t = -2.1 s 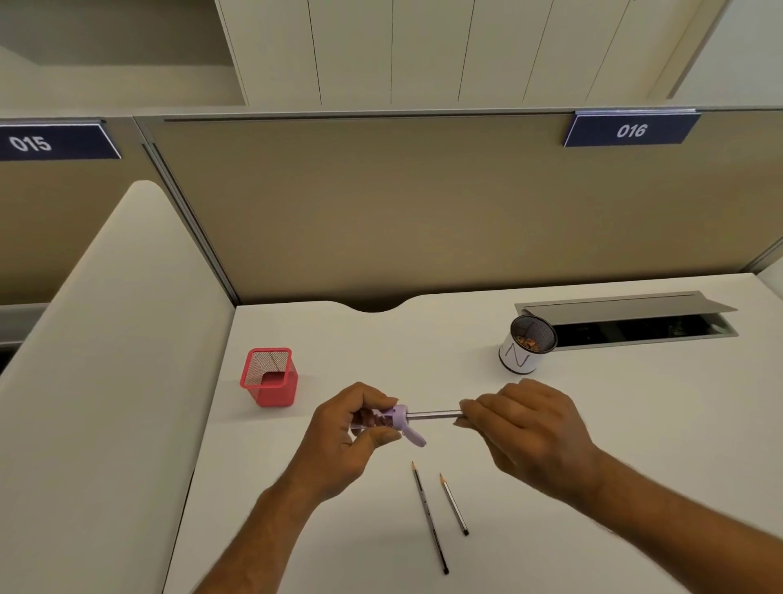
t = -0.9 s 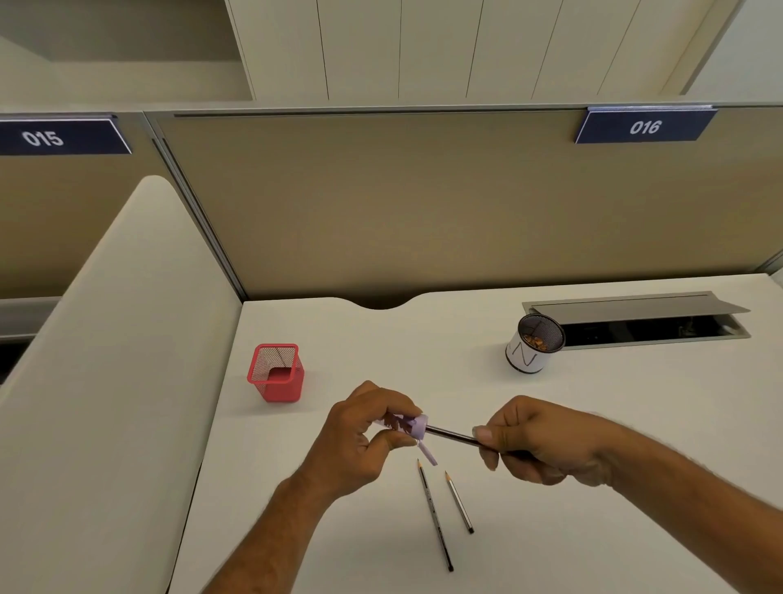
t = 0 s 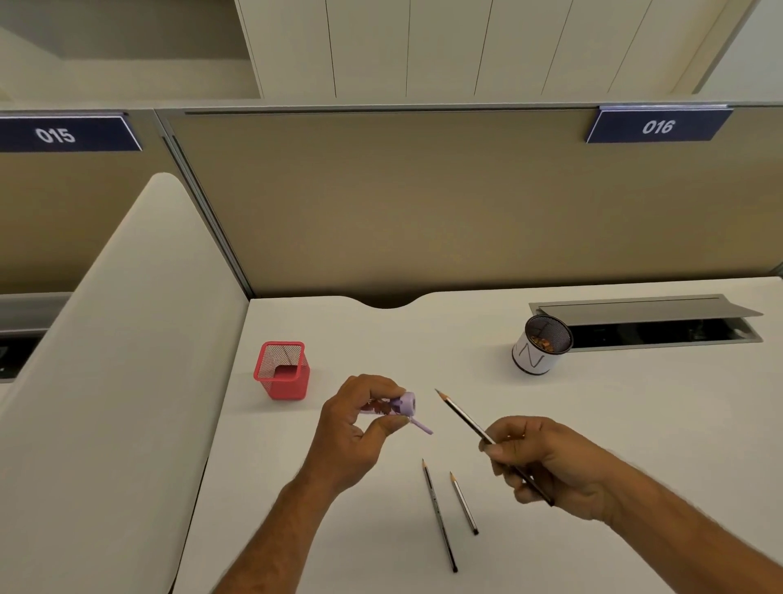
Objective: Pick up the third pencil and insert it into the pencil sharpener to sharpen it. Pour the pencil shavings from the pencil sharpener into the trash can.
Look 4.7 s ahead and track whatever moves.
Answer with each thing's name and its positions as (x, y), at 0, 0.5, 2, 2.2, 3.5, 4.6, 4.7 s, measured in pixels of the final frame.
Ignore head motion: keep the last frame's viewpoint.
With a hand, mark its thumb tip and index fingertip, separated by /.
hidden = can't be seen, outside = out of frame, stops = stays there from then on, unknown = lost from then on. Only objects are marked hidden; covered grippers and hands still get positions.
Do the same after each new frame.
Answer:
purple pencil sharpener: (389, 404) (391, 409) (423, 416) (420, 417) (513, 352) (551, 322) (551, 322)
purple sharpener cap: (407, 403) (409, 408) (441, 415) (439, 416) (529, 348) (562, 320) (562, 320)
long black and silver pencil: (492, 445) (465, 493) (434, 505) stops
left hand: (401, 414)/(401, 394) (405, 418)/(403, 396) (433, 422)/(432, 401) (431, 424)/(431, 403) (521, 355)/(520, 339) (553, 327)/(550, 320) (554, 326)/(551, 320)
right hand: (485, 462)/(484, 460) (453, 497)/(460, 494) (452, 412)/(448, 394) (449, 419)/(441, 398) (527, 346)/(525, 338) (558, 317)/(553, 321) (558, 316)/(554, 320)

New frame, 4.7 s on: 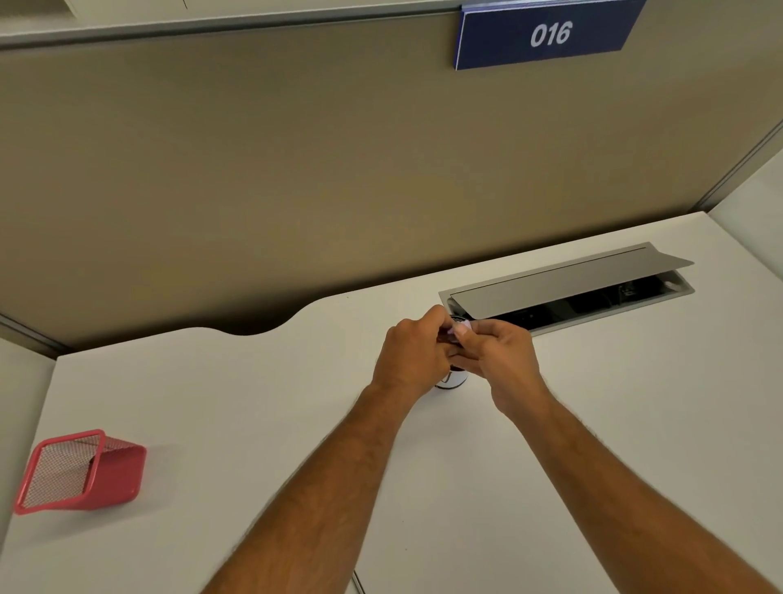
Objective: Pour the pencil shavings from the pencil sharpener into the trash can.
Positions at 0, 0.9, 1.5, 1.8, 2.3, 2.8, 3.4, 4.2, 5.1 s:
purple pencil sharpener: (449, 332) (449, 332) (445, 337) (443, 334) (423, 319) (441, 331) (439, 331) (433, 330) (441, 327)
purple sharpener cap: (462, 327) (464, 326) (470, 336) (471, 339) (477, 331) (474, 334) (472, 334) (473, 332) (481, 335)
left hand: (453, 338)/(449, 330) (451, 341)/(448, 326) (447, 342)/(450, 305) (445, 340)/(447, 314) (434, 319)/(432, 304) (465, 332)/(461, 322) (465, 327)/(459, 317) (456, 334)/(454, 329) (456, 329)/(449, 316)
right hand: (457, 324)/(454, 327) (460, 322)/(460, 326) (463, 334)/(476, 312) (468, 330)/(474, 312) (479, 316)/(474, 323) (475, 319)/(471, 324) (471, 318)/(468, 321) (475, 319)/(474, 320) (477, 330)/(485, 319)

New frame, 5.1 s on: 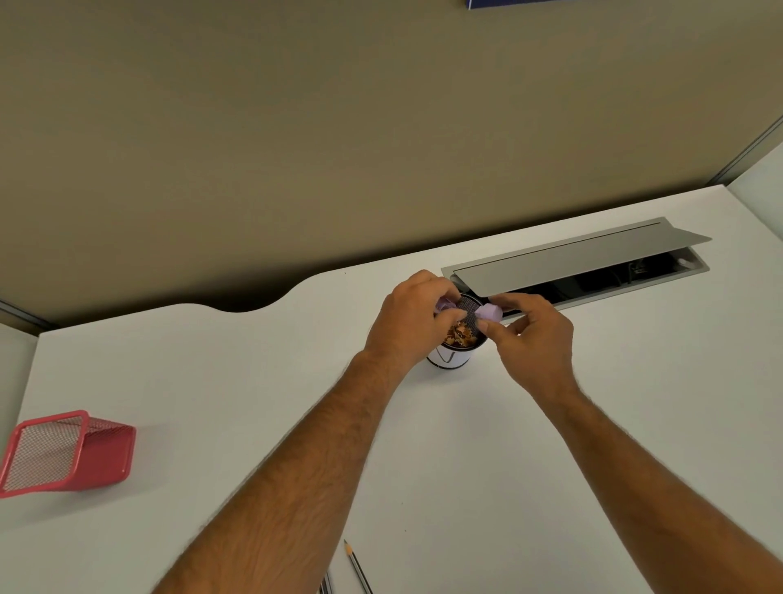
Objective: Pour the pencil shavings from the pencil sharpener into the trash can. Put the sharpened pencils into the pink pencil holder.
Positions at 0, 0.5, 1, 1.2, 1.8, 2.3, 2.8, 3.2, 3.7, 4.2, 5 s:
purple pencil sharpener: (445, 305) (427, 320) (404, 349) (397, 361) (385, 373) (382, 373) (373, 381) (361, 393) (367, 470) (406, 504) (399, 495)
purple sharpener cap: (488, 314) (469, 326) (442, 358) (428, 369) (405, 383) (404, 383) (393, 394) (377, 410) (384, 505) (418, 547) (406, 556)
left hand: (462, 307)/(454, 293) (431, 302)/(435, 302) (409, 334)/(410, 333) (396, 346)/(394, 347) (371, 376)/(373, 375) (381, 386)/(373, 368) (371, 394)/(364, 376) (359, 406)/(353, 390) (360, 491)/(360, 442) outside/(186, 556) outside/(173, 553)
right hand: (484, 309)/(492, 297) (478, 325)/(472, 314) (441, 363)/(441, 334) (426, 385)/(427, 345) (406, 403)/(403, 360) (405, 398)/(402, 363) (392, 406)/(384, 372) (377, 420)/(368, 386) (358, 512)/(372, 499) (401, 541)/(417, 546) outside

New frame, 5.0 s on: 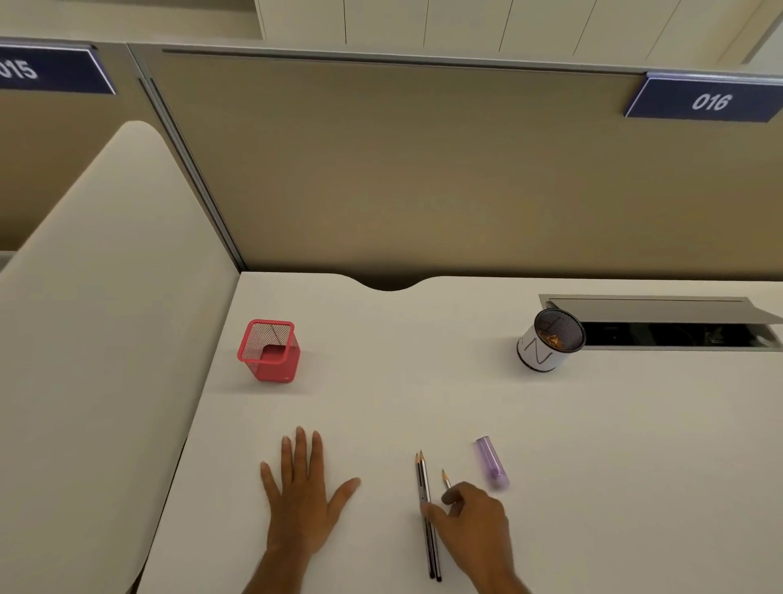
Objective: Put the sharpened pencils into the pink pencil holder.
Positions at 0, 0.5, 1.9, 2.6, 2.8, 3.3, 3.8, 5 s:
long black and silver pencil: (431, 514) (430, 514) (424, 393) (300, 332) (288, 337) (278, 348) (272, 357) (272, 357)
long black and silver pencil: (425, 516) (424, 514) (349, 392) (256, 342) (261, 346) (264, 355) stops
short black and silver pencil: (448, 483) (448, 483) (448, 483) (448, 483) (448, 483) (448, 483) (448, 483) (320, 341)
left hand: (350, 475)/(314, 444) (424, 471)/(407, 476) (351, 372)/(340, 371) (267, 341)/(256, 336) (265, 348)/(258, 341) (266, 363)/(262, 347) (319, 422)/(300, 405) (353, 454)/(321, 417)
right hand: (424, 503)/(441, 505) (417, 507)/(431, 511) (422, 401)/(415, 401) (298, 334)/(296, 330) (281, 338)/(282, 329) (278, 354)/(282, 342) (399, 426)/(411, 420) (322, 343)/(323, 338)

